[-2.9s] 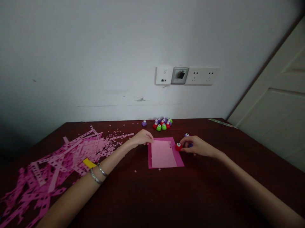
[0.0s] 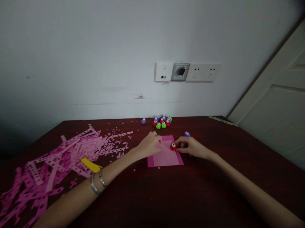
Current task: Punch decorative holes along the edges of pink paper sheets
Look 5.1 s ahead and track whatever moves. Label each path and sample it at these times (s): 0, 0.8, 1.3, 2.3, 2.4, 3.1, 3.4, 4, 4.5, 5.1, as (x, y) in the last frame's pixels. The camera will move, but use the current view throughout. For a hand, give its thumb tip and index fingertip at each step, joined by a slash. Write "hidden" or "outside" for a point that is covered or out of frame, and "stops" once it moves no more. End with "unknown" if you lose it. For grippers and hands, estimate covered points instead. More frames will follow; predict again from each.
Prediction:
left hand: (163, 149)/(161, 144) (166, 145)/(163, 147) (173, 139)/(166, 146) (179, 145)/(170, 152) (179, 146)/(169, 152) (179, 146)/(170, 151) (179, 145)/(169, 152) (177, 145)/(170, 145) (169, 165)/(168, 144) (169, 164)/(167, 147)
right hand: (176, 150)/(174, 146) (178, 143)/(179, 146) (172, 143)/(182, 154) (172, 148)/(179, 152) (172, 148)/(179, 153) (173, 147)/(180, 154) (172, 148)/(179, 152) (174, 149)/(180, 154) (176, 149)/(177, 145) (176, 151)/(173, 148)

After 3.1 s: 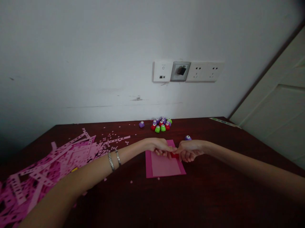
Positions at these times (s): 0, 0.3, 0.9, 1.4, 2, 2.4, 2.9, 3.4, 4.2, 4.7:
red craft punch: (174, 155) (175, 155) (174, 155) (174, 154) (174, 155) (174, 154) (174, 154) (176, 150) (182, 149) (186, 150)
left hand: (180, 153)/(170, 159) (180, 152)/(170, 159) (178, 152)/(170, 152) (170, 175)/(168, 150) (169, 175)/(167, 153) (170, 174)/(167, 154) (170, 169)/(166, 149) (158, 153)/(156, 150) (155, 154)/(154, 154) (154, 153)/(156, 147)
right hand: (173, 154)/(181, 161) (173, 155)/(181, 160) (175, 156)/(181, 161) (177, 156)/(178, 152) (177, 158)/(174, 154) (177, 159)/(174, 154) (177, 158)/(175, 153) (178, 155)/(175, 150) (184, 154)/(181, 150) (190, 153)/(187, 150)

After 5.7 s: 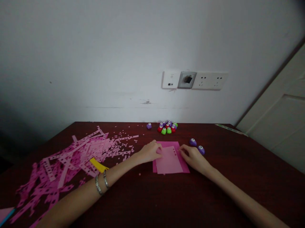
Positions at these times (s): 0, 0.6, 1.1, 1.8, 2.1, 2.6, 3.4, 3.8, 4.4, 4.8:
purple craft punch: (149, 126) (149, 127) (149, 126) (160, 132) (167, 137) (170, 139) (175, 139) (182, 140) (185, 153) (186, 152)
left hand: (162, 157)/(162, 151) (150, 132)/(149, 131) (151, 129)/(148, 130) (159, 134)/(157, 133) (166, 141)/(164, 139) (170, 143)/(168, 140) (170, 145)/(172, 143) (158, 150)/(158, 148) (159, 156)/(157, 149) (159, 146)/(158, 147)
right hand: (181, 152)/(179, 154) (180, 151)/(179, 155) (180, 152)/(179, 155) (181, 143)/(177, 143) (175, 140)/(171, 138) (171, 144)/(168, 141) (173, 144)/(171, 142) (181, 146)/(179, 141) (188, 158)/(183, 153) (188, 157)/(183, 152)

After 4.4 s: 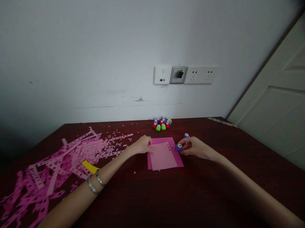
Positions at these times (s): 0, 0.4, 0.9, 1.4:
left hand: (154, 153)/(152, 146) (153, 144)/(153, 144) (152, 140)/(152, 141) (153, 141)/(152, 142)

